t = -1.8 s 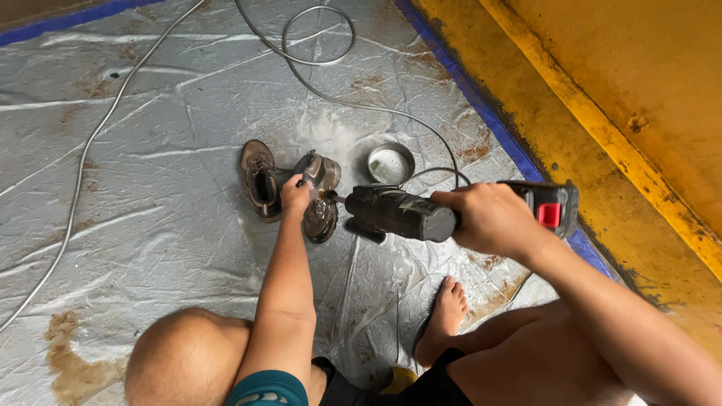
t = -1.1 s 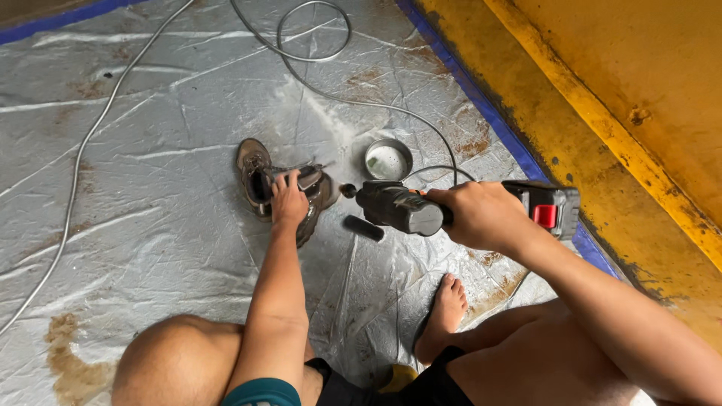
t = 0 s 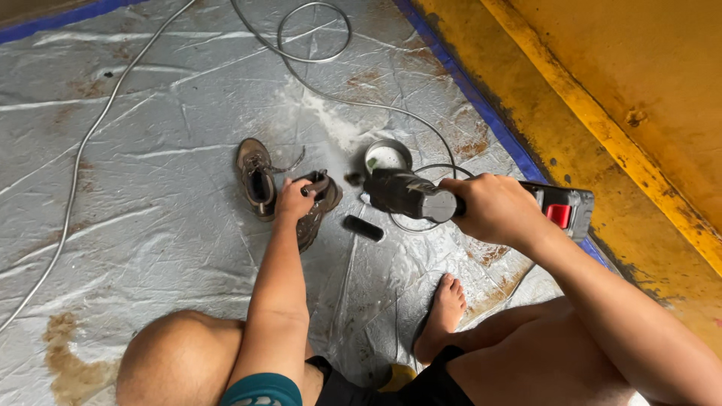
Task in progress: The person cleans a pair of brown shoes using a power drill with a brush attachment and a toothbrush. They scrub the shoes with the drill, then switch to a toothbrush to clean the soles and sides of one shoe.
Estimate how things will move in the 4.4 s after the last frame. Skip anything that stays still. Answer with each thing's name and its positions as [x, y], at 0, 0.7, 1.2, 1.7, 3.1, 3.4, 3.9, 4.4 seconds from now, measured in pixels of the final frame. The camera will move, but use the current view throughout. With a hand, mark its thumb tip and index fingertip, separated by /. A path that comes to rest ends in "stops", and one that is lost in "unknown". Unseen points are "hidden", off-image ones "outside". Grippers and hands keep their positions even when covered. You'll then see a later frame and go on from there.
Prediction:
brown hiking shoe: [317, 206] [321, 194] [320, 194] [331, 189] [322, 166] [324, 172] [322, 177] [320, 179]
black cordless drill-style washer gun: [440, 201] [445, 204] [451, 208] [453, 204] [444, 192] [440, 204] [447, 193] [445, 235]
left hand: [314, 190]/[314, 183] [308, 173]/[313, 155] [307, 175]/[310, 171] [318, 182]/[312, 176] [340, 189]/[313, 185] [340, 201]/[313, 196] [308, 182]/[321, 195] [321, 181]/[324, 195]
right hand: [458, 218]/[442, 190] [459, 222]/[461, 206] [466, 228]/[467, 211] [468, 224]/[459, 197] [454, 216]/[464, 204] [446, 232]/[448, 221] [448, 228]/[458, 209] [475, 253]/[453, 235]

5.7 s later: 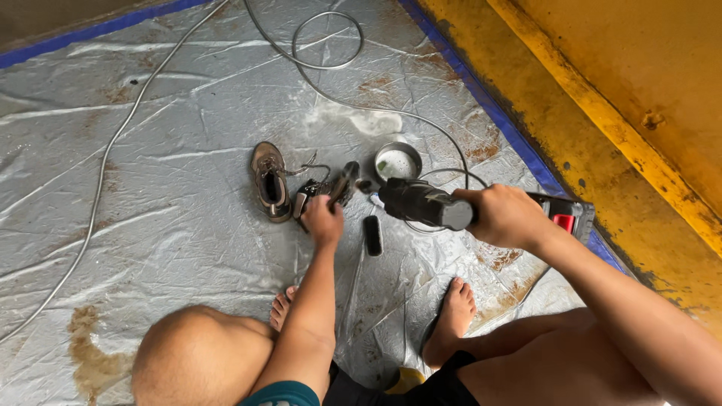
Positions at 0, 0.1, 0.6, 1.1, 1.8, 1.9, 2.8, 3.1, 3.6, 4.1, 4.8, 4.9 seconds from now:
brown hiking shoe: [332, 192] [331, 191] [325, 200] [338, 198] [350, 206] [352, 206] [355, 216] [355, 218] [360, 224] [359, 222] [359, 216] [359, 214]
black cordless drill-style washer gun: [446, 208] [444, 207] [446, 189] [471, 191] [451, 214] [462, 225] [455, 228] stops
left hand: [336, 204]/[328, 199] [345, 204]/[337, 191] [353, 188]/[344, 166] [327, 162]/[319, 158] [335, 174]/[326, 172] [335, 173]/[326, 171] [340, 185]/[341, 186] [345, 184]/[344, 188] [359, 179]/[357, 181] [354, 178]/[349, 186] [346, 171]/[345, 184] [350, 173]/[348, 181]
right hand: [470, 227]/[451, 207] [470, 228]/[451, 207] [477, 221]/[456, 196] [461, 212]/[479, 210] [439, 212]/[442, 218] [444, 222]/[445, 228] [394, 212]/[413, 204] [362, 214]/[371, 176] [370, 211]/[380, 175] [362, 216]/[375, 173] [357, 231]/[374, 178] [358, 225]/[375, 181]

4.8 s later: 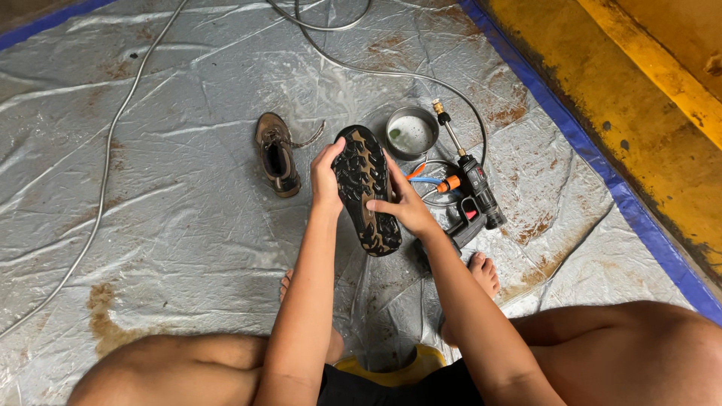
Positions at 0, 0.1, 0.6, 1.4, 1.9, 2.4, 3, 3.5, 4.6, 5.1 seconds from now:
brown hiking shoe: [365, 189] [366, 187] [366, 175] [368, 175] [366, 175] [366, 177] [367, 180] [366, 183] stops
left hand: [349, 138]/[348, 153] [353, 140]/[351, 150] [363, 182]/[342, 145] [367, 181]/[344, 145] [366, 181]/[340, 146] [365, 183]/[343, 146] [366, 186]/[343, 151] [364, 189]/[344, 152] [371, 197]/[345, 157] [365, 189]/[344, 155]
right hand: [364, 206]/[382, 148] [366, 200]/[384, 151] [362, 189]/[390, 144] [365, 189]/[393, 144] [363, 188]/[392, 144] [363, 189]/[393, 145] stops

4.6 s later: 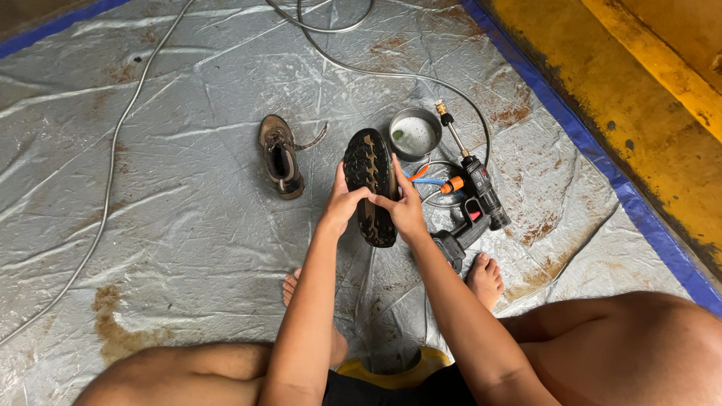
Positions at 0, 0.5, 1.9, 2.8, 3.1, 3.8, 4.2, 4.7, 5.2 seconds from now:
blue long-handled brush: [426, 180] [426, 180] [426, 180] [430, 173] [410, 171] [408, 145] [409, 172] [435, 164] [428, 155]
left hand: [374, 197]/[347, 157] [368, 189]/[347, 155] [371, 193]/[348, 162] [358, 191]/[332, 171] [355, 186]/[333, 168] [355, 192]/[329, 173] [359, 188]/[333, 171] [362, 180]/[337, 166] [371, 181]/[348, 163]
right hand: [367, 195]/[393, 152] [366, 194]/[391, 152] [367, 198]/[389, 159] [387, 174]/[390, 166] [404, 178]/[403, 178] [399, 147]/[399, 147] [389, 191]/[392, 189] [390, 178]/[391, 174] [384, 183]/[385, 175]

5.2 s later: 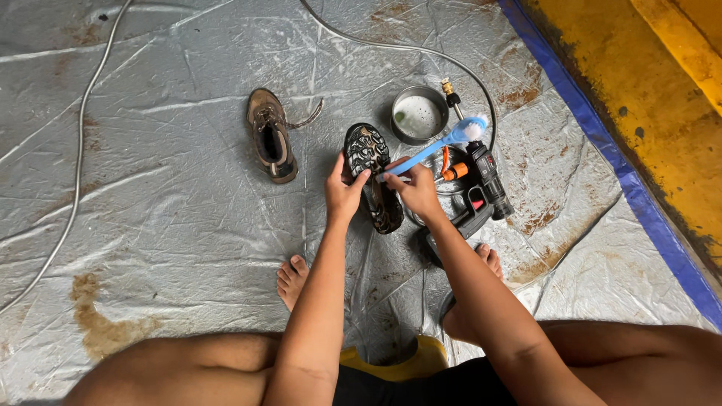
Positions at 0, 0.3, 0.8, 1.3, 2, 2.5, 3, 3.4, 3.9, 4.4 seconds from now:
blue long-handled brush: [435, 148] [425, 144] [426, 135] [432, 132] [430, 131] [431, 131] [422, 122] [418, 126] [435, 130] [405, 174]
right hand: [385, 174]/[386, 166] [378, 172]/[379, 165] [379, 176]/[386, 162] [380, 181]/[386, 167] [378, 179]/[383, 168] [379, 180]/[384, 171] [380, 178]/[383, 174] [380, 181]/[386, 178] [403, 162]/[403, 148] [394, 177]/[389, 165]

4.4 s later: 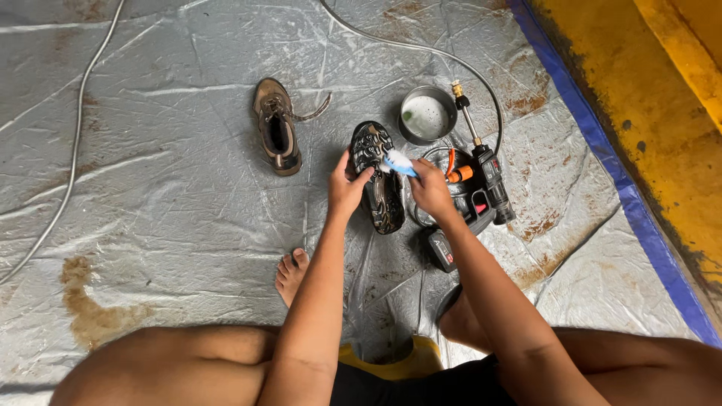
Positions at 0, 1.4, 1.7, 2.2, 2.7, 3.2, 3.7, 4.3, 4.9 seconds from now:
blue long-handled brush: [413, 171] [432, 191] [431, 188] [427, 178] [411, 213] [424, 216] [432, 212] [410, 186] [448, 182]
right hand: [403, 174]/[399, 161] [387, 180]/[380, 163] [388, 176]/[381, 158] [384, 171]/[388, 153] [389, 179]/[382, 160] [392, 182]/[390, 171] [397, 176]/[390, 168] [387, 175]/[382, 164] [393, 176]/[386, 169]

